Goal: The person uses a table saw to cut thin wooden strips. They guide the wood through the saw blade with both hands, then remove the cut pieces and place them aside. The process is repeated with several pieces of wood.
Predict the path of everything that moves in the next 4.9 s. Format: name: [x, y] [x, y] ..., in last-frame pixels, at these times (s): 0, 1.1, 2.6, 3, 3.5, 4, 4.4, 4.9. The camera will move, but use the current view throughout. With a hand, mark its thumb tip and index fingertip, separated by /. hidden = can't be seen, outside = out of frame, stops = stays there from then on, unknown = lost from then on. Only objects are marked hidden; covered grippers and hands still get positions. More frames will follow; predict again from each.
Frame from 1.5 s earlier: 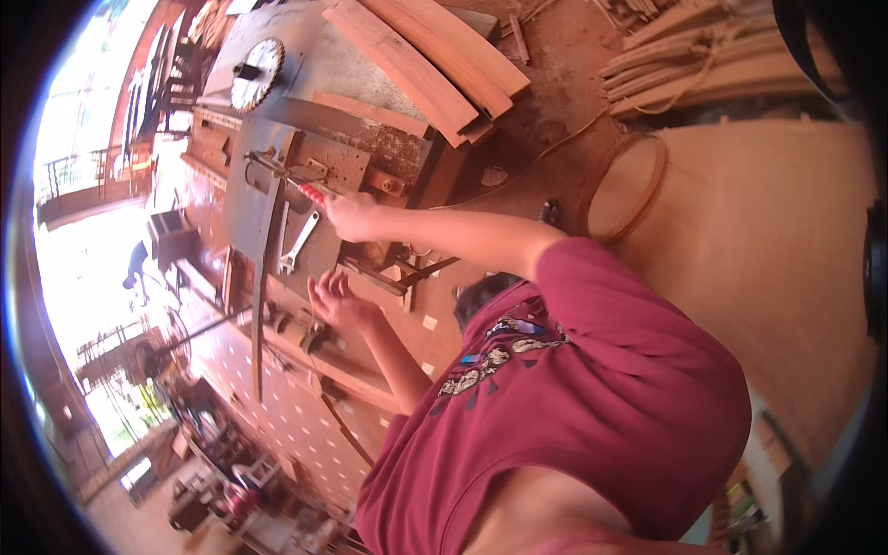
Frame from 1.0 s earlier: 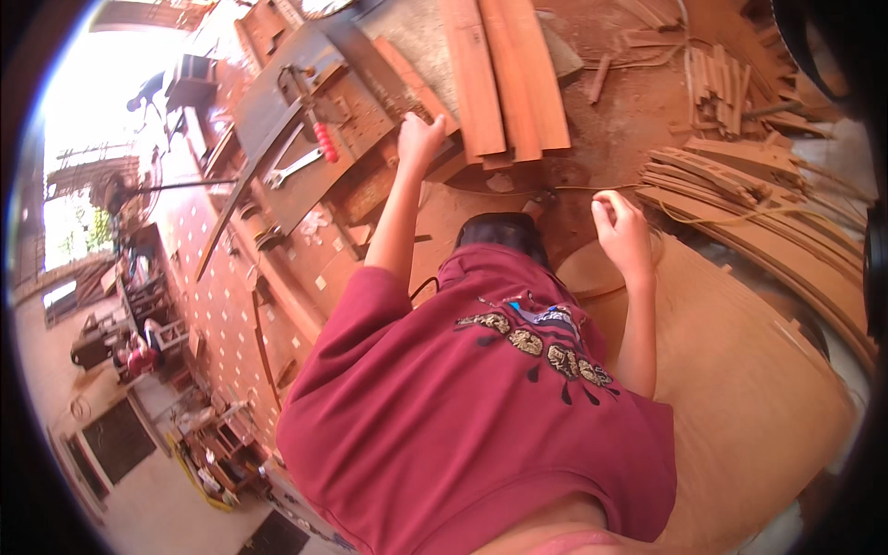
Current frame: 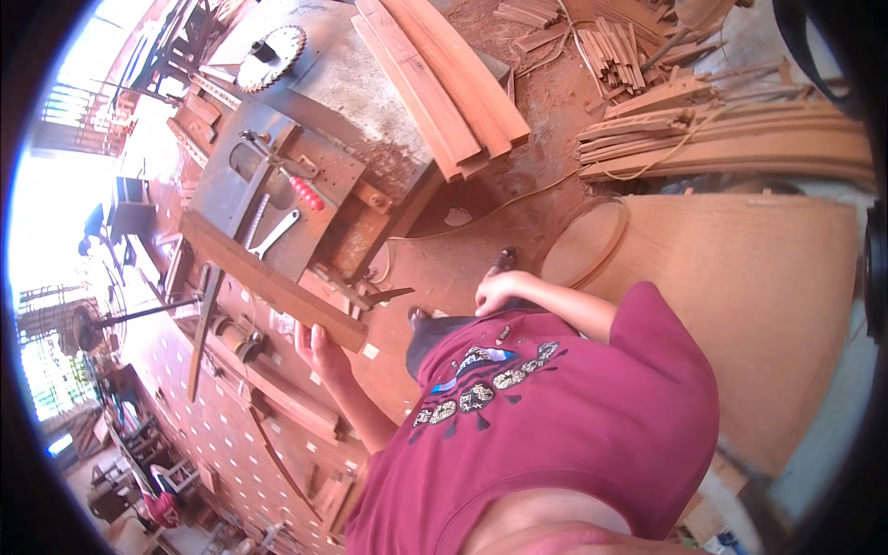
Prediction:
short wooden strip: [272, 283] [197, 274] [252, 170] stops
red-handled toggle clamp: [284, 172] [284, 172] [304, 153] [303, 152] [305, 150] [305, 152] stops
left hand: [315, 329]/[309, 308] [212, 305]/[215, 297] [260, 178]/[256, 163] stops
right hand: [478, 316]/[483, 309] [329, 327]/[342, 327] [328, 163]/[352, 168] [326, 158]/[354, 165] [328, 156]/[360, 167] [325, 154]/[358, 167] [333, 147]/[369, 157] [330, 145]/[374, 151]

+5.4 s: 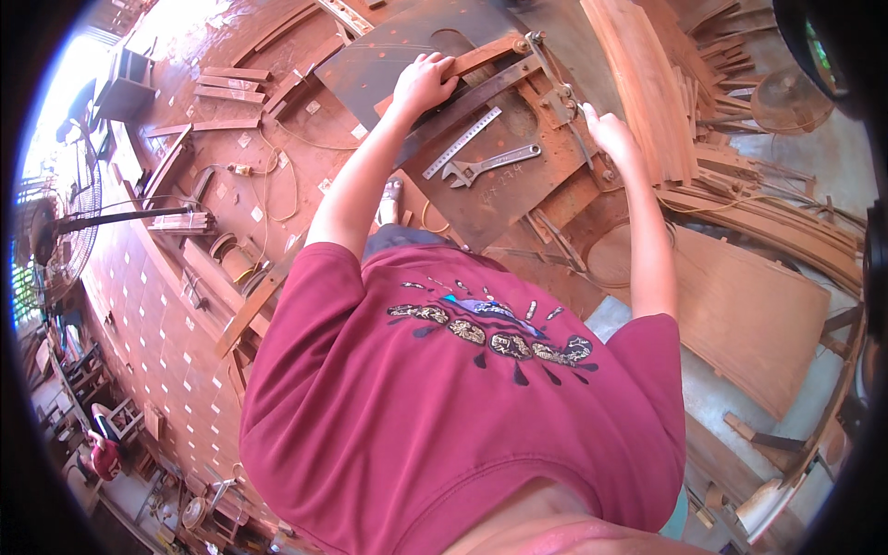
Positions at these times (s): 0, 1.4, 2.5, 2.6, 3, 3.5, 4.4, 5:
short wooden strip: [447, 69] [451, 73] [466, 77] stops
left hand: [455, 78]/[451, 64] [459, 81]/[457, 63] [473, 87]/[467, 71] [475, 88]/[468, 71] [481, 94]/[466, 69] [486, 96]/[470, 68] [480, 103]/[470, 67] [474, 86]/[472, 71]
right hand: [586, 105]/[598, 128] [598, 108]/[608, 123] [598, 76]/[605, 99] [599, 69]/[606, 95] [593, 50]/[601, 80] [607, 54]/[605, 81] [632, 121]/[628, 103] [631, 138]/[620, 127]

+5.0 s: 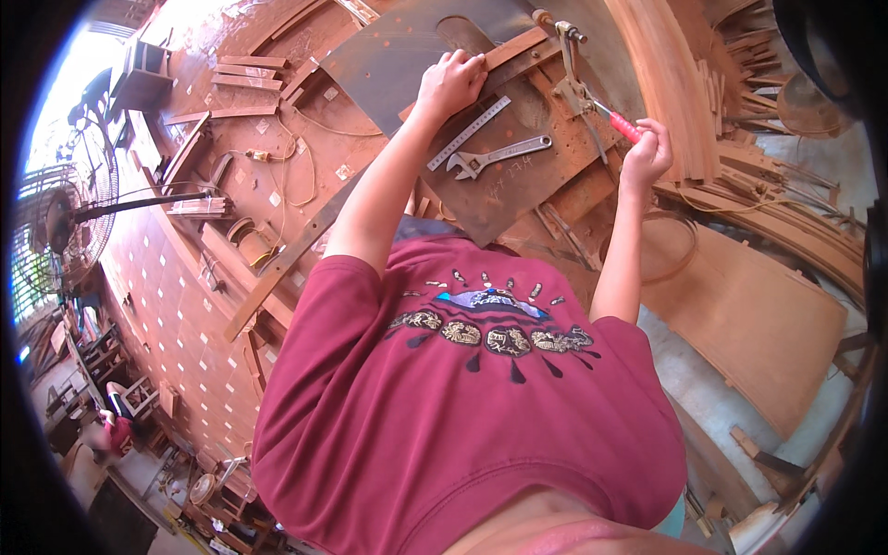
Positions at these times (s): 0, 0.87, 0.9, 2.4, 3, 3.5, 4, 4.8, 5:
red-handled toggle clamp: [583, 96] [581, 97] [583, 98] [583, 94] [580, 84] [566, 70] [572, 71] stops
left hand: [484, 75]/[482, 59] [484, 78]/[481, 63] [485, 77]/[483, 61] [434, 122]/[407, 96] [378, 155]/[358, 179] [363, 139]/[347, 160] [361, 129]/[343, 147] [363, 131]/[346, 155] [361, 137]/[345, 163]
right hand: [648, 133]/[637, 121] [647, 137]/[638, 129] [643, 135]/[638, 130] [603, 122]/[600, 129] [581, 131]/[591, 140] [568, 118]/[580, 130] [572, 118]/[576, 125] [587, 133]/[592, 137] [591, 135]/[596, 138]

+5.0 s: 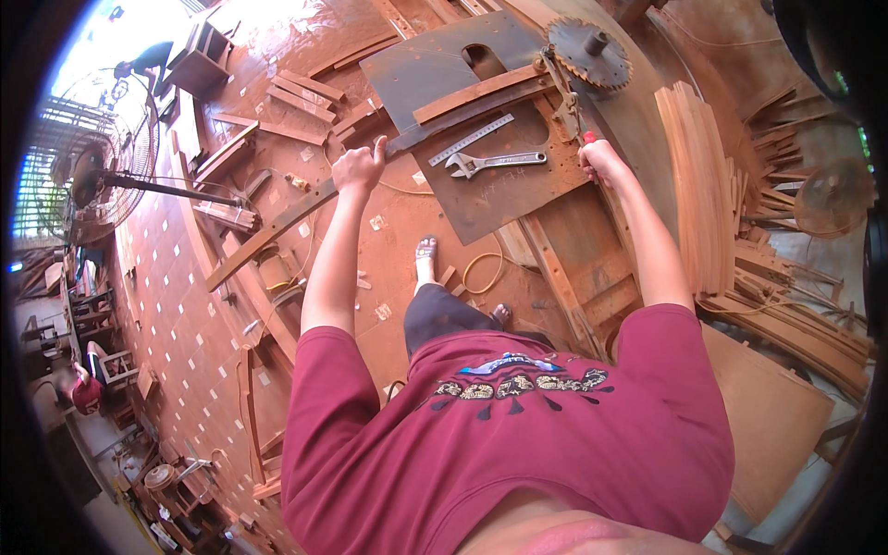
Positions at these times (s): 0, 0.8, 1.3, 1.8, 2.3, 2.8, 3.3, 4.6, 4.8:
short wooden strip: [476, 90] [476, 90] [481, 92] [480, 92] [480, 91] [496, 81] [484, 81] stops
red-handled toggle clamp: [570, 103] [572, 107] [581, 119] [577, 119] [573, 112] [566, 107] stops
left hand: [386, 139]/[368, 163] [399, 138]/[384, 140] [445, 124]/[433, 125] [452, 117]/[442, 117] [454, 113]/[445, 111] [463, 105]/[453, 100] [392, 131]/[378, 149] stops
right hand: [582, 160]/[586, 162] [584, 156]/[583, 162] [587, 159]/[590, 169] [584, 160]/[586, 167] [579, 151]/[584, 163] [581, 151]/[585, 160] [576, 146]/[579, 156] stops

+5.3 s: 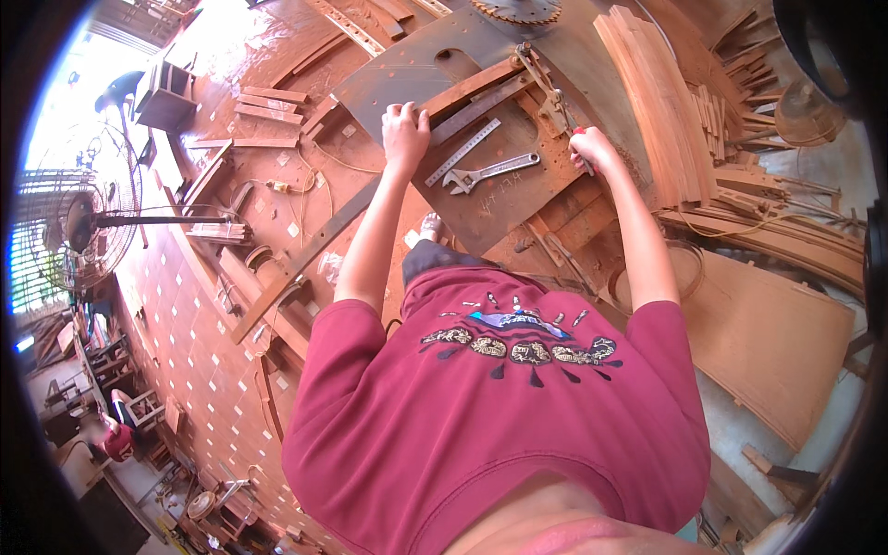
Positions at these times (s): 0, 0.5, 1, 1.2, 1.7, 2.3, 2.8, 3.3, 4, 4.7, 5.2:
short wooden strip: [462, 92] [465, 96] [470, 103] [468, 101] [471, 102] [471, 96] [480, 90] [475, 91] [471, 95] stops
red-handled toggle clamp: [558, 101] [556, 101] [559, 107] [556, 105] [561, 109] [552, 108] [553, 107] [548, 103] [546, 102] [539, 104] [535, 102]
left hand: [428, 115]/[415, 105] [473, 98]/[463, 94] [494, 99]/[477, 93] [493, 100]/[475, 93] [499, 106]/[477, 92] [483, 96]/[475, 92] [492, 90]/[483, 87] [448, 115]/[437, 110] [443, 111]/[434, 111] [438, 110]/[431, 110] [435, 106]/[429, 105]
right hand: [574, 147]/[575, 152] [572, 143]/[574, 149] [574, 135]/[586, 150] [572, 135]/[584, 148] [562, 137]/[567, 148] [561, 145]/[575, 153] [561, 142]/[564, 150] [563, 141]/[566, 151] [558, 136]/[560, 145] [551, 133]/[554, 143] [545, 132]/[549, 141]

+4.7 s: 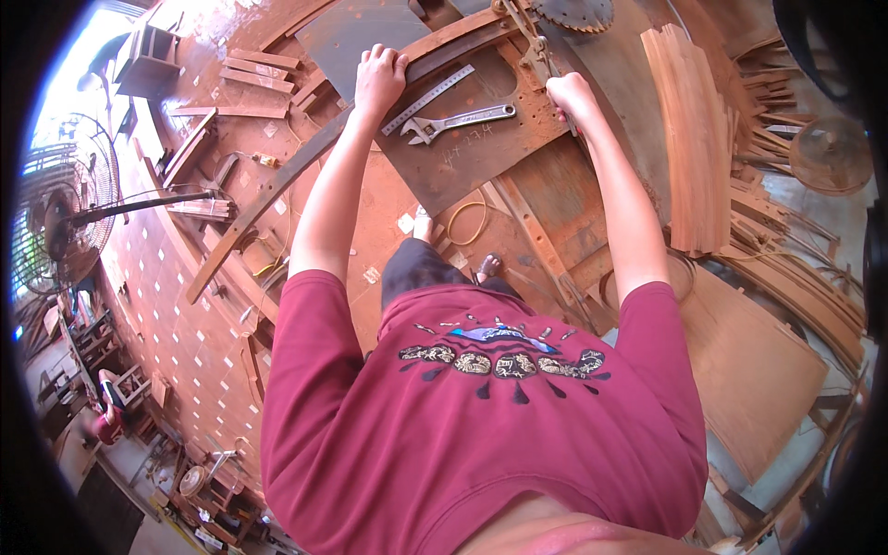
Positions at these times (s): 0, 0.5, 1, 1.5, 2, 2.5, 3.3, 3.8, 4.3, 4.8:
short wooden strip: [441, 39] [442, 35] [438, 40] [437, 40] [435, 38] [438, 36] [436, 37] [441, 40] [442, 24] outside
red-handled toggle clamp: [538, 50] [533, 48] [533, 51] [542, 48] [551, 47] [544, 46] [530, 49] [536, 49] [553, 40] [583, 13]
metal sliding saw table with long fence: [434, 79] [433, 72] [434, 76] [436, 76] [435, 79] [432, 78] [432, 70] [435, 73] [435, 68] [438, 52]
left hand: [405, 56]/[398, 58] [404, 53]/[397, 53] [409, 54]/[402, 56] [408, 57]/[401, 59] [404, 60]/[397, 65] [402, 58]/[395, 62] [408, 52]/[401, 52] [409, 55]/[403, 53] [399, 49]/[392, 52] [391, 36]/[387, 38]
right hand: [554, 88]/[558, 101] [546, 87]/[551, 99] [544, 91]/[546, 101] [559, 94]/[563, 103] [573, 92]/[576, 105] [563, 90]/[569, 105] [542, 87]/[545, 97] [546, 94]/[549, 100] [570, 93]/[575, 105] [613, 79]/[617, 85]

